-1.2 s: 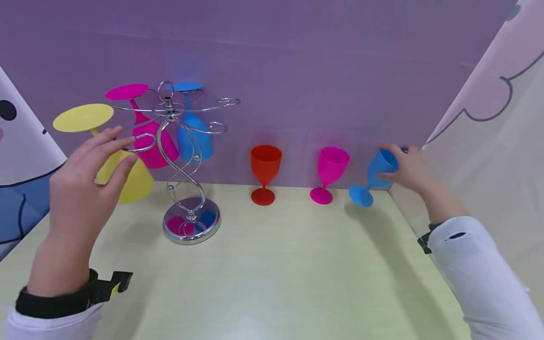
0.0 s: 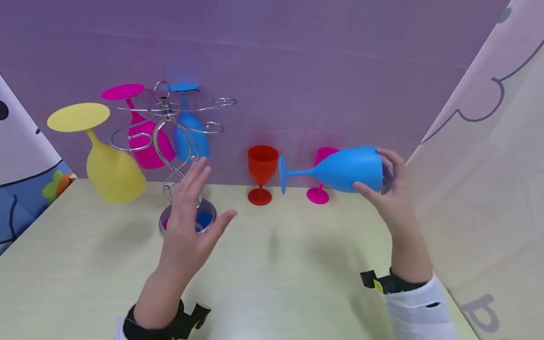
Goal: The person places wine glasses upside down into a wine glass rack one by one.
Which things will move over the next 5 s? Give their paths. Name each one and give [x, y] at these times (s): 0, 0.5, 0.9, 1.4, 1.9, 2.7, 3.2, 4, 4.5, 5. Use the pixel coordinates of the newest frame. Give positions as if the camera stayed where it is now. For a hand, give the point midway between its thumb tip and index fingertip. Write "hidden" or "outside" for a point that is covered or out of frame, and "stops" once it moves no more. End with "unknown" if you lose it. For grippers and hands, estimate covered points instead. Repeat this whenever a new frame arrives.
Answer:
blue plastic wine glass: [338, 171] [326, 184] [311, 195] [304, 195] [284, 204] [270, 213] stops
left hand: [224, 190] [232, 194] [242, 196] [257, 203] [265, 209] [268, 214] [269, 216] stops
right hand: [359, 166] [350, 178] [339, 186] [321, 191] [299, 204] [283, 214] stops

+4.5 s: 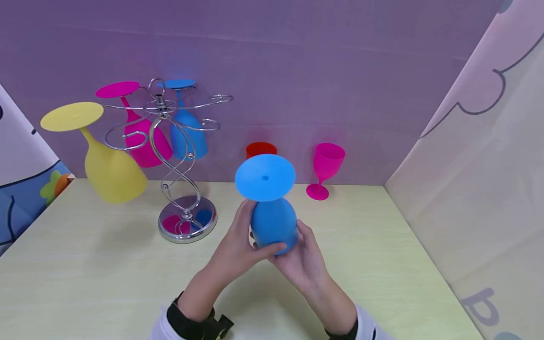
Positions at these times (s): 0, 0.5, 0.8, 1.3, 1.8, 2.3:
blue plastic wine glass: [271, 210] [271, 210] [271, 210] [267, 207] [252, 197] [230, 185]
left hand: [270, 215] [270, 213] [270, 215] [268, 213] [255, 206] [234, 194]
right hand: [284, 212] [284, 212] [284, 211] [284, 210] [293, 205] [304, 196]

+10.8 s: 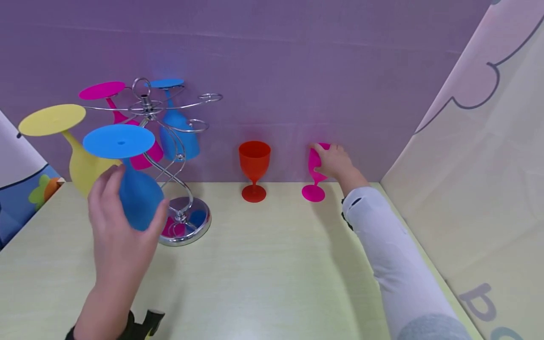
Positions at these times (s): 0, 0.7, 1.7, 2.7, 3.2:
left hand: [153, 187] [210, 178] [213, 135] [205, 126] [205, 128]

